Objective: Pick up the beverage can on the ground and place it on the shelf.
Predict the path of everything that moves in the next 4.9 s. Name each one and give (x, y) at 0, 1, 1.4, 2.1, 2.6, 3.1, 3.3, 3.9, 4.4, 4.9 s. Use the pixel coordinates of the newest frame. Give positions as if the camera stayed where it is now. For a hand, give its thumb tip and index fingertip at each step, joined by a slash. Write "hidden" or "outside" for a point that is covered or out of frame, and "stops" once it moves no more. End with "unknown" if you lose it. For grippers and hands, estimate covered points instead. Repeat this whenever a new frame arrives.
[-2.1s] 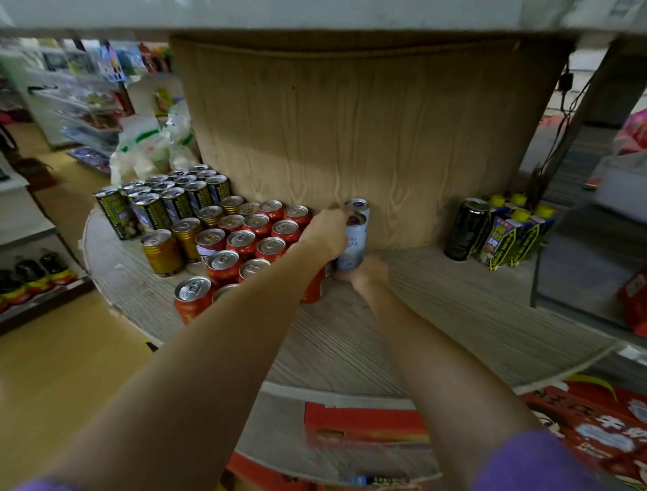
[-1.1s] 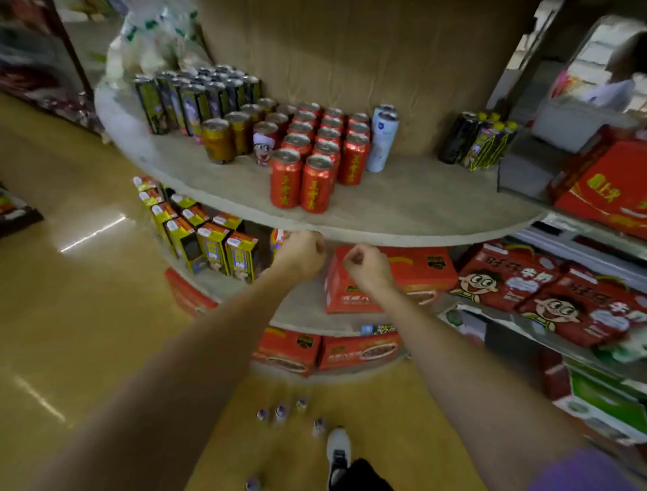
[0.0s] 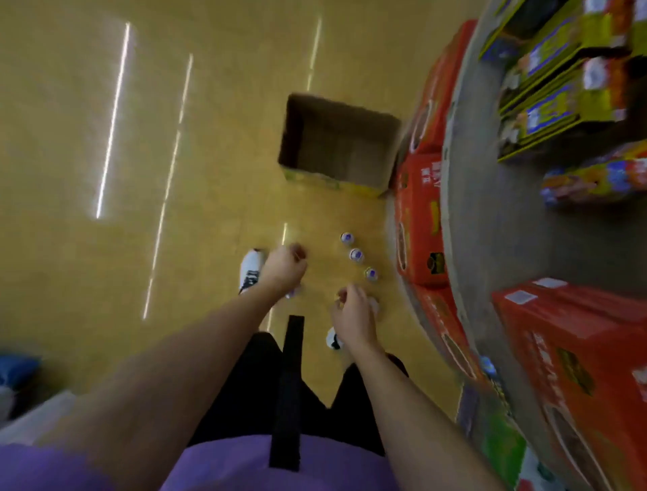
light blue slim can: (259, 301) (288, 289) (287, 289) (342, 263) (561, 304) hidden hidden hidden hidden hidden
left hand: (302, 260)/(304, 260) (275, 285)/(277, 288) (271, 289)/(274, 287) (306, 253)/(316, 234) (503, 260)/(541, 212) unknown
right hand: (340, 301)/(340, 297) (279, 300)/(288, 283) (284, 296)/(291, 282) (335, 263)/(349, 250) (622, 197)/(628, 212) unknown

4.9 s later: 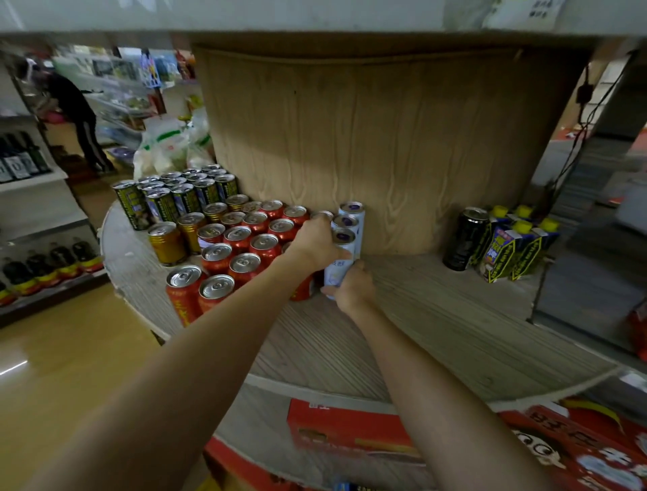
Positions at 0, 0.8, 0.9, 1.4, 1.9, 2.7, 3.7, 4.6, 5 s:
left hand: (348, 249)/(335, 231) (280, 320)/(285, 329) (264, 350)/(267, 361) (213, 475)/(213, 469) outside outside outside outside outside
right hand: (319, 292)/(352, 267) (332, 329)/(331, 331) (319, 352)/(319, 355) (255, 484)/(256, 490) outside outside outside outside outside

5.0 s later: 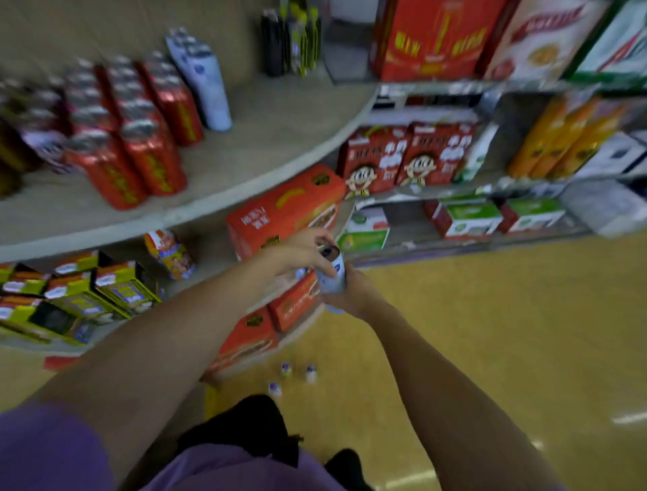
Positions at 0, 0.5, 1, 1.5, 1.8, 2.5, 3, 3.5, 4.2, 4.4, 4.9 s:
light blue slim can: (332, 277) (272, 169) (225, 130) (229, 115) (223, 104) (220, 102) (224, 104) (220, 98) stops
left hand: (338, 275)/(338, 252) (269, 151)/(274, 123) (217, 106)/(221, 79) (224, 101)/(234, 75) (220, 86)/(226, 67) (209, 87)/(221, 59) (209, 84)/(220, 55) (265, 177)/(260, 182) (250, 314)/(246, 316) (237, 321)/(235, 323) (222, 381)/(220, 375)
right hand: (321, 295)/(334, 268) (251, 192)/(274, 160) (206, 153)/(233, 132) (207, 138)/(236, 120) (205, 129)/(235, 110) (211, 132)/(229, 106) (232, 124)/(239, 116) (284, 176)/(283, 182) (273, 306)/(271, 310) (270, 312)/(271, 316) (262, 347)/(261, 350)

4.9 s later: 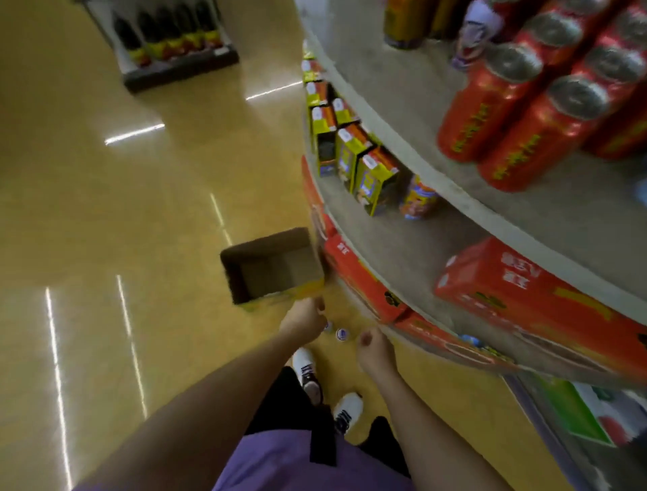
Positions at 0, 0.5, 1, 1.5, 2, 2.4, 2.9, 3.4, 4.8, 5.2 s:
yellow slim can: (328, 327) (328, 327) (328, 327) (321, 325) (295, 293) (294, 231) (404, 225) outside outside outside
left hand: (318, 317)/(323, 310) (301, 324)/(301, 322) (312, 341)/(311, 337) (307, 339)/(308, 339) (293, 317)/(287, 296) (285, 265)/(295, 235) (421, 268)/(412, 214) outside outside outside
right hand: (362, 341)/(359, 341) (331, 325)/(330, 320) (327, 335)/(330, 327) (315, 330)/(324, 318) (294, 302)/(290, 285) (296, 243)/(288, 220) (383, 202)/(425, 166) outside outside outside

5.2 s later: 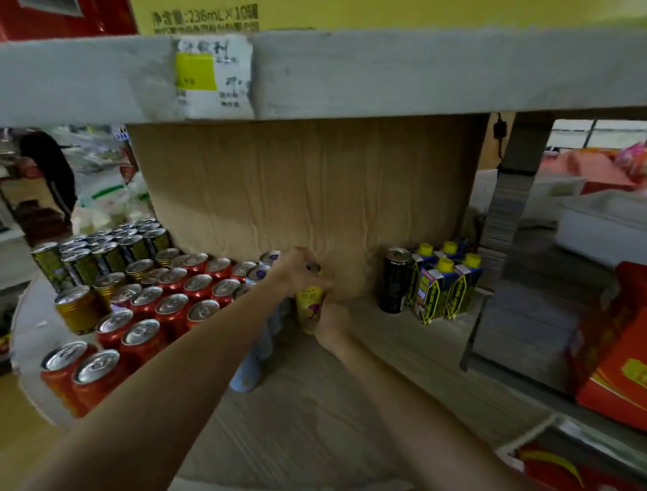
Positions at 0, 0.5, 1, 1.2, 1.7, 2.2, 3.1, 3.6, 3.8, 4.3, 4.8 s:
yellow slim can: (309, 302) (316, 273) stops
left hand: (341, 283)/(319, 276) (307, 272)/(318, 248) (304, 310)/(304, 308) (283, 369)/(283, 378) outside outside outside outside outside outside outside
right hand: (298, 321)/(316, 300) (313, 293)/(315, 295) (302, 333)/(315, 326) (302, 379)/(310, 375) outside outside outside outside outside outside outside

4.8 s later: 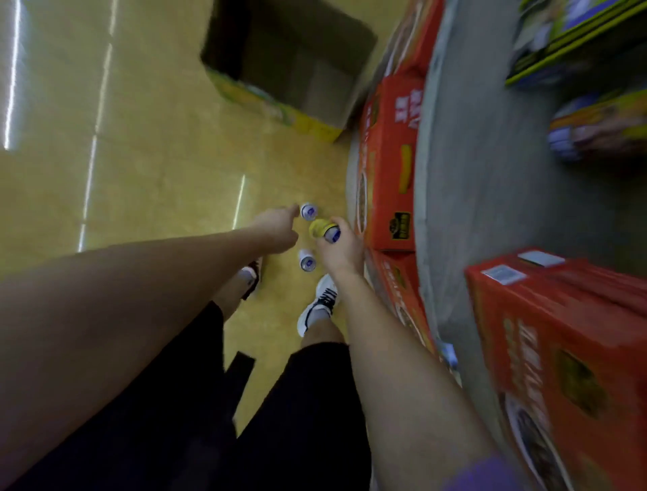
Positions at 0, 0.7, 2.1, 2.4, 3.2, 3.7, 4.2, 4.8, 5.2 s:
yellow slim can: (326, 231) outside hidden hidden hidden hidden hidden hidden hidden
left hand: (290, 232)/(294, 213) outside unknown

